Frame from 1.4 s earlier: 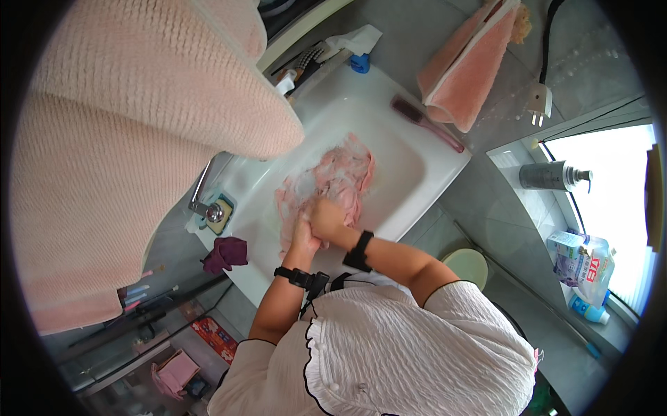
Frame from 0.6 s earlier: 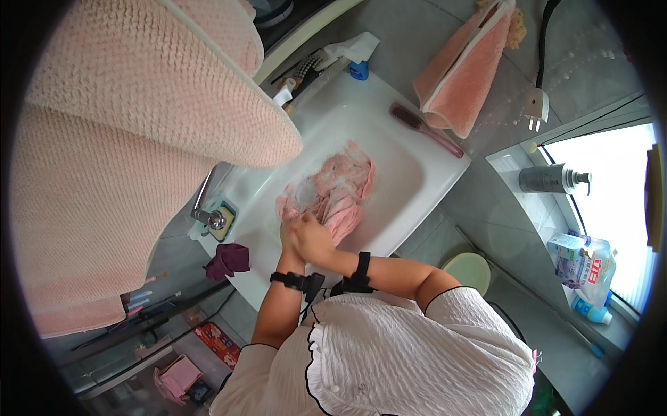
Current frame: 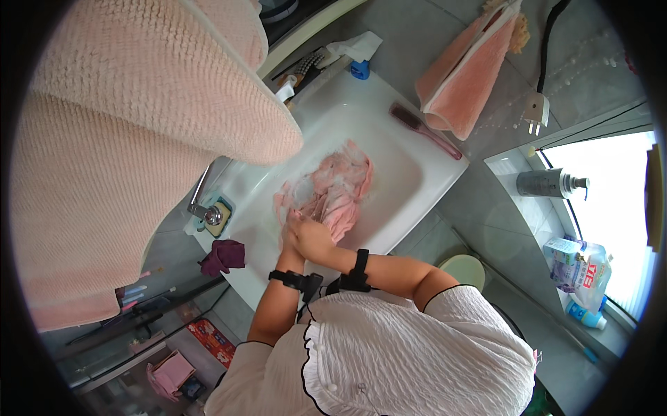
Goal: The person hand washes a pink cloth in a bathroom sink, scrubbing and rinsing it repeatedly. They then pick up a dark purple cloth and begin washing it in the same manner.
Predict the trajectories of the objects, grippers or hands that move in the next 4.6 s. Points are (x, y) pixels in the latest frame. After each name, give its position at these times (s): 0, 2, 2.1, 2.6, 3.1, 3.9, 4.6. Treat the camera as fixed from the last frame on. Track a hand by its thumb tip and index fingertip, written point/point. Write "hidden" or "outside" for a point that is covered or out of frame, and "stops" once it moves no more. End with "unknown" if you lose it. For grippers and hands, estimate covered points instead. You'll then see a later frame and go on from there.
pink cloth: (331, 193) (325, 199) (318, 202) (331, 188) (331, 190) (256, 259) (312, 229)
left hand: (300, 204)/(311, 197) (281, 207)/(284, 202) (274, 214)/(273, 207) (294, 205)/(310, 198) (297, 206)/(307, 204) (133, 276)/(146, 252) (301, 243)/(281, 213)
right hand: (294, 230)/(298, 223) (315, 220)/(315, 213) (326, 218)/(322, 208) (298, 217)/(303, 212) (291, 222)/(294, 217) (331, 189)/(327, 180) (275, 201)/(271, 197)

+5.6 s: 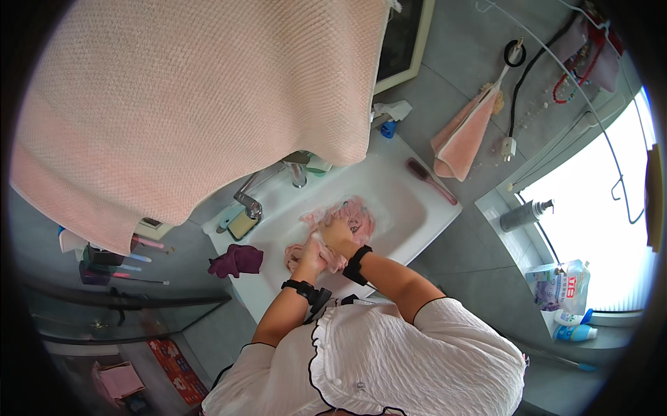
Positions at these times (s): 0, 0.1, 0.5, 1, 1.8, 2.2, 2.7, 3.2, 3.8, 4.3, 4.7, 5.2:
pink cloth: (339, 225) (340, 224) (337, 227) (327, 239) (331, 240) (322, 231) (324, 237) (325, 238) (335, 230) (299, 249) (297, 234) (312, 238)
left hand: (318, 228)/(327, 226) (318, 227)/(328, 223) (319, 231)/(329, 229) (317, 229)/(320, 229) (323, 224)/(328, 217) (321, 235)/(327, 233) (314, 234)/(321, 231) (312, 226)/(325, 221) (308, 225)/(321, 224) (254, 193)/(241, 212) (180, 145)/(167, 177) (214, 236)/(210, 225)
right hand: (315, 237)/(319, 224) (312, 240)/(316, 226) (314, 247)/(317, 243) (322, 232)/(328, 233) (322, 225)/(328, 221) (316, 234)/(320, 230) (321, 237)/(322, 233) (313, 229)/(317, 228) (308, 235)/(313, 232) (333, 233)/(328, 218) (358, 194)/(354, 187) (399, 159)/(397, 152)

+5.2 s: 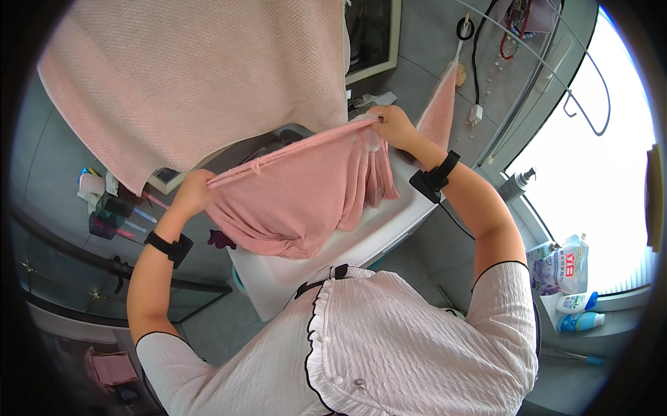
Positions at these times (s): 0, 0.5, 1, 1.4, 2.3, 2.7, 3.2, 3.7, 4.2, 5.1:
pink cloth: (297, 192) (287, 161) (302, 209) (314, 199) (271, 168) (287, 207) (305, 221) (314, 230) (301, 246) (302, 259)
dark purple cloth: (220, 239) (220, 239) (220, 239) (220, 239) (220, 239) (220, 239) (220, 239) (220, 239) (220, 239) (230, 225)
left hand: (214, 188)/(213, 180) (171, 102)/(181, 101) (238, 192)/(242, 185) (305, 225)/(302, 221) (240, 134)/(251, 122) (240, 216)/(250, 211) (286, 207)/(304, 204) (293, 217)/(305, 215) (288, 244)/(286, 235) (257, 239)/(242, 221)
right hand: (374, 126)/(373, 121) (376, 113)/(373, 107) (334, 137)/(328, 142) (308, 141)/(306, 148) (299, 197)/(305, 185) (326, 186)/(314, 185) (311, 195)/(301, 194) (324, 216)/(314, 221) (316, 247)/(321, 239) (311, 263)/(309, 257)

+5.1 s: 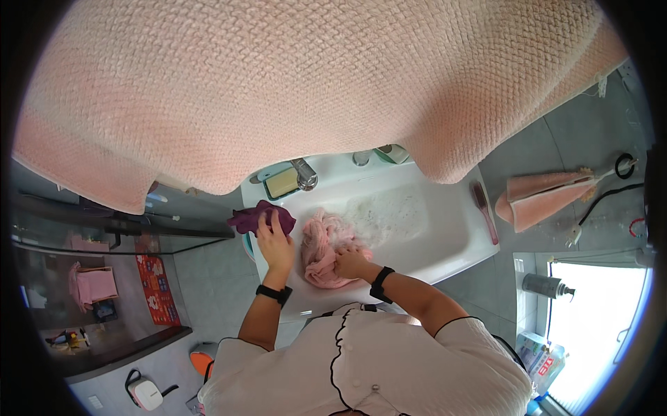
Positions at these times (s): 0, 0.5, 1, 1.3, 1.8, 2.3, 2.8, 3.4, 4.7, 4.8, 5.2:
pink cloth: (325, 250) (340, 239) (336, 229) stops
dark purple cloth: (261, 218) (313, 232) (398, 221) (388, 219) (394, 219) (385, 219) (379, 214) (382, 214) (370, 216) (376, 217) (390, 209)
left hand: (288, 236)/(276, 213) (315, 249)/(309, 232) (375, 236)/(370, 222) (367, 249)/(359, 244) (375, 209)/(377, 217) (369, 211)/(362, 215) (367, 210)/(376, 213) (367, 206)/(370, 212) (364, 212)/(354, 215) (366, 214)/(355, 217) (377, 207)/(384, 207)
right hand: (337, 269)/(336, 259) (356, 244)/(351, 242) (413, 219)/(421, 213) (390, 223)/(397, 213) (397, 212)/(389, 212) (403, 209)/(409, 201) (384, 218)/(385, 212) (391, 206)/(392, 197) (381, 220)/(380, 208) (384, 217)/(386, 205) (381, 213)/(383, 207)

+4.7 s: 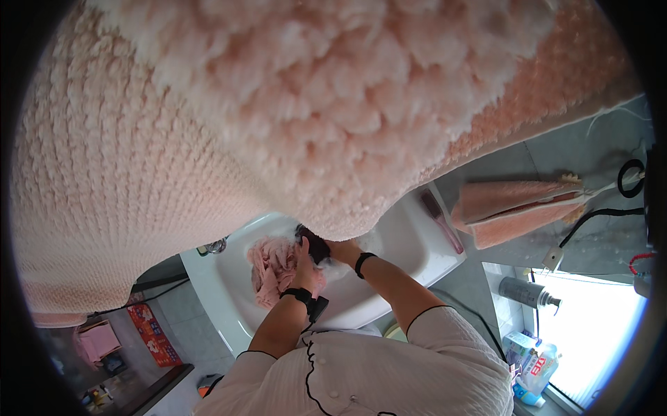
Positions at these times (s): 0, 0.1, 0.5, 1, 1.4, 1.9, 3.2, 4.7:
dark purple cloth: (315, 244) (321, 244) (328, 241) (321, 237) (315, 244) (329, 249) (336, 242) (320, 244)
left hand: (309, 239)/(303, 240) (312, 241)/(305, 242) (321, 232)/(330, 230) (307, 233)/(314, 235) (304, 233)/(317, 233) (323, 230)/(326, 228) (322, 229)/(326, 227) (299, 238)/(313, 237)
right hand: (333, 241)/(331, 227) (336, 237)/(337, 222) (322, 243)/(325, 235) (344, 224)/(348, 213) (324, 252)/(324, 235) (329, 231)/(331, 223) (344, 220)/(346, 211) (336, 236)/(335, 226)

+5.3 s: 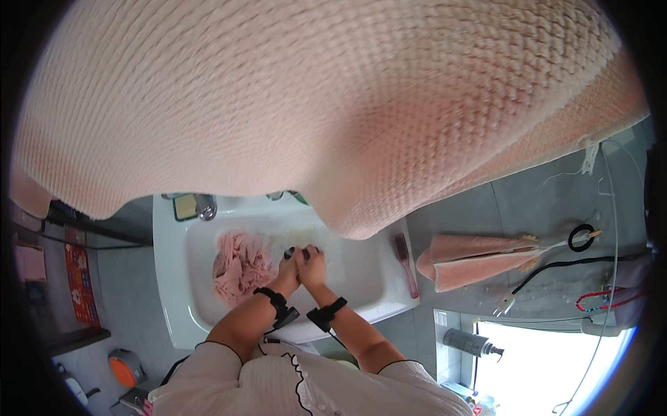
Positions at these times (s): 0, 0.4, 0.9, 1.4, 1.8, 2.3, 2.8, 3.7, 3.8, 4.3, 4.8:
dark purple cloth: (299, 254) (303, 256) (292, 255) (299, 256) (301, 251) (284, 259) (300, 266) (300, 257) (304, 253) (293, 244) (287, 257)
left hand: (297, 249)/(302, 254) (287, 249)/(290, 249) (273, 253)/(272, 253) (296, 253)/(296, 256) (278, 246)/(274, 249) (274, 245)/(284, 252) (298, 252)/(300, 252) (292, 248)/(297, 251) (299, 249)/(303, 253) (280, 245)/(275, 247) (275, 236)/(289, 242)
right hand: (295, 251)/(304, 251) (317, 245)/(321, 240) (304, 266)/(309, 256) (295, 254)/(304, 251) (320, 248)/(325, 245) (293, 266)/(292, 259) (301, 247)/(303, 249) (293, 258)/(295, 256) (300, 250)/(303, 253) (311, 258)/(318, 251) (294, 269)/(292, 262)

